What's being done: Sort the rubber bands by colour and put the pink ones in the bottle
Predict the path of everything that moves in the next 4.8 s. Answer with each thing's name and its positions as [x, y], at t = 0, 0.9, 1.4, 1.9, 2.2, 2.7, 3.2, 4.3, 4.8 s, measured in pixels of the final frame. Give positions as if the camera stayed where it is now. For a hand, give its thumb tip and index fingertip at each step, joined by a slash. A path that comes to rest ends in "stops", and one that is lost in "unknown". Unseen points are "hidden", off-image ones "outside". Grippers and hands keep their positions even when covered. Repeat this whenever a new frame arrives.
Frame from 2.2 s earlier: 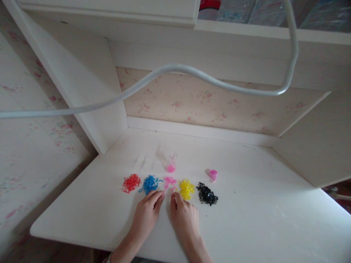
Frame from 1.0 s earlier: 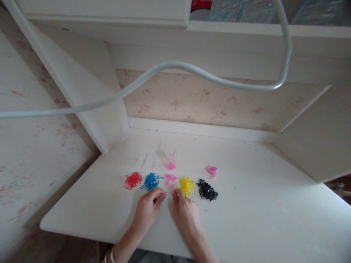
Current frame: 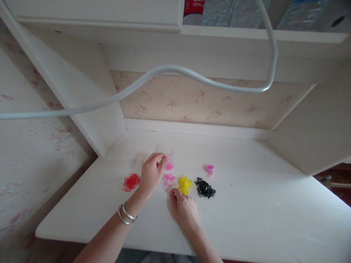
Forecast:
pink rubber band: [169, 189] [170, 189] [170, 190] [170, 189] [170, 190] [172, 189] [169, 151] hidden hidden
pink rubber band: hidden hidden hidden [164, 184] [162, 185] [157, 196] [155, 194] stops
left hand: [165, 158]/[167, 158] [163, 157]/[165, 156] [163, 191]/[164, 191] [163, 187]/[165, 187] [160, 187]/[162, 188] [155, 198]/[157, 200] [152, 195]/[154, 201] stops
right hand: [173, 193]/[172, 195] [173, 192]/[172, 194] [173, 192]/[171, 194] [173, 193]/[171, 195] [173, 193]/[171, 194] [175, 191]/[172, 193] [173, 150]/[172, 153] [169, 186]/[174, 187] [172, 185]/[174, 189]

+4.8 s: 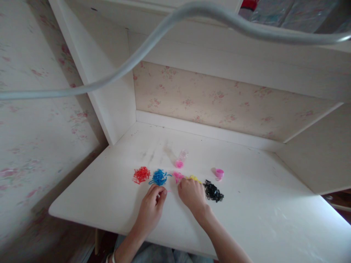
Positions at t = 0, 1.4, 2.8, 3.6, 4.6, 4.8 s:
pink rubber band: [167, 191] [167, 191] [186, 150] hidden hidden hidden
pink rubber band: [179, 180] [186, 156] hidden hidden hidden hidden
pink rubber band: hidden hidden [179, 181] [195, 175] stops
left hand: [165, 191]/[167, 195] [164, 191]/[166, 197] [185, 149]/[183, 151] [178, 188]/[177, 185] [176, 177]/[177, 178] [176, 180]/[177, 182]
right hand: [183, 184]/[183, 188] [188, 159]/[186, 160] [183, 185]/[180, 189] [198, 176]/[194, 176] [200, 176]/[195, 176] [201, 175]/[195, 176]

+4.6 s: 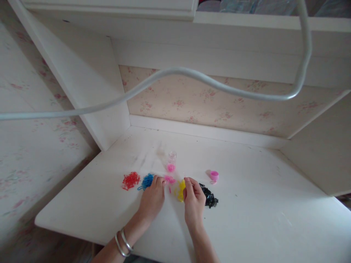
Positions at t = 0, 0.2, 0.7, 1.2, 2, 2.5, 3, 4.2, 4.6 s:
pink rubber band: [184, 179] [184, 179] [182, 155] [172, 150] [172, 153] hidden hidden hidden hidden
pink rubber band: [164, 180] [163, 182] [160, 201] [157, 198] [160, 208] [160, 201] [165, 156] [172, 151] hidden
left hand: [164, 182]/[166, 184] [163, 185]/[165, 187] [159, 201]/[160, 203] [155, 201]/[160, 201] [160, 206]/[159, 211] [159, 202]/[161, 205] [164, 157]/[166, 158] [167, 154]/[173, 151] [155, 202]/[158, 198]
right hand: [187, 180]/[183, 181] [187, 180]/[183, 181] [185, 154]/[182, 158] [176, 149]/[175, 155] [176, 152]/[175, 157] [172, 196]/[170, 194] [171, 199]/[167, 192] [172, 199]/[168, 197] [175, 189]/[170, 190]

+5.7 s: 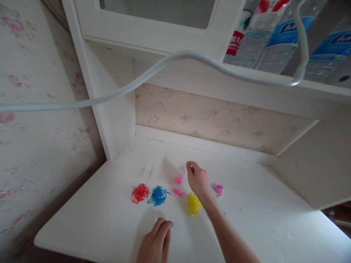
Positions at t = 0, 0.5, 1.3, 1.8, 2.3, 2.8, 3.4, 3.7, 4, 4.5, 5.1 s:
pink rubber band: hidden hidden [182, 191] [186, 182] [187, 162] hidden hidden hidden hidden hidden hidden
pink rubber band: hidden hidden hidden hidden hidden hidden [177, 195] [177, 192] [174, 186] [185, 165] hidden
pink rubber band: hidden hidden hidden hidden hidden hidden hidden [183, 194] [186, 192] [188, 193] [191, 193]
left hand: [169, 231]/[175, 226] [167, 225]/[168, 221] [170, 228]/[172, 223] [168, 228]/[172, 224] [168, 229]/[172, 225] [169, 227]/[172, 225] [178, 198]/[175, 201] [176, 195]/[175, 199] [173, 185]/[173, 189] [185, 163]/[185, 164] [182, 165]/[182, 166]
right hand: [189, 165]/[186, 164] [192, 189]/[189, 192] [186, 190]/[186, 196] [191, 182]/[187, 183] [190, 164]/[187, 161] [191, 167]/[188, 164] [186, 199]/[187, 202] [186, 197]/[186, 202] [188, 195]/[186, 200] [191, 196]/[188, 199] [195, 194]/[190, 195]

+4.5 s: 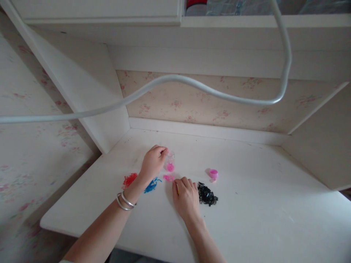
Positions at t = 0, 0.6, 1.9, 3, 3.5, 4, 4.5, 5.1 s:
pink rubber band: [174, 180] [177, 179] [169, 154] hidden hidden hidden hidden hidden
pink rubber band: hidden hidden hidden [166, 181] [163, 179] [162, 154] [170, 151] hidden
left hand: [167, 150]/[169, 152] [164, 152]/[166, 154] [152, 201]/[157, 205] [166, 185]/[165, 186] [161, 182]/[163, 184] [160, 154]/[163, 156] [166, 150]/[169, 151] [161, 171]/[165, 167]
right hand: [176, 182]/[175, 185] [180, 180]/[177, 182] [173, 153]/[172, 154] [176, 183]/[176, 185] [172, 182]/[173, 185] [170, 180]/[170, 184] [169, 180]/[170, 182] [174, 178]/[171, 183]

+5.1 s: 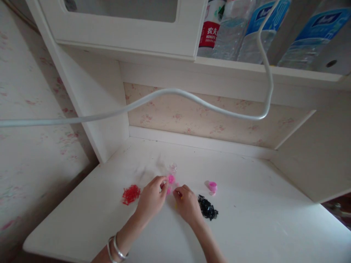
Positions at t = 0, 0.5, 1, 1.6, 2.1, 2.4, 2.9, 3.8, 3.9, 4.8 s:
pink rubber band: [174, 191] [185, 181] [179, 165] [172, 164] [172, 166] hidden hidden hidden hidden hidden
pink rubber band: hidden [166, 191] [162, 194] [153, 212] [154, 215] [156, 215] [158, 214] [174, 163] [175, 163] hidden
pink rubber band: hidden hidden hidden hidden hidden hidden [176, 187] [209, 223] [211, 225] [204, 224]
left hand: [166, 183]/[169, 180] [164, 194]/[165, 195] [158, 198]/[162, 199] [151, 216]/[154, 213] [152, 217]/[154, 206] [153, 218]/[159, 213] [157, 216]/[160, 216] [174, 161]/[175, 162] [174, 161]/[175, 162] [167, 196]/[166, 198]
right hand: [177, 191]/[174, 196] [187, 180]/[184, 183] [182, 166]/[180, 167] [175, 163]/[173, 165] [175, 164]/[173, 166] [183, 167]/[181, 168] [179, 186]/[179, 188] [211, 230]/[206, 229] [212, 232]/[207, 231] [207, 233]/[202, 233]

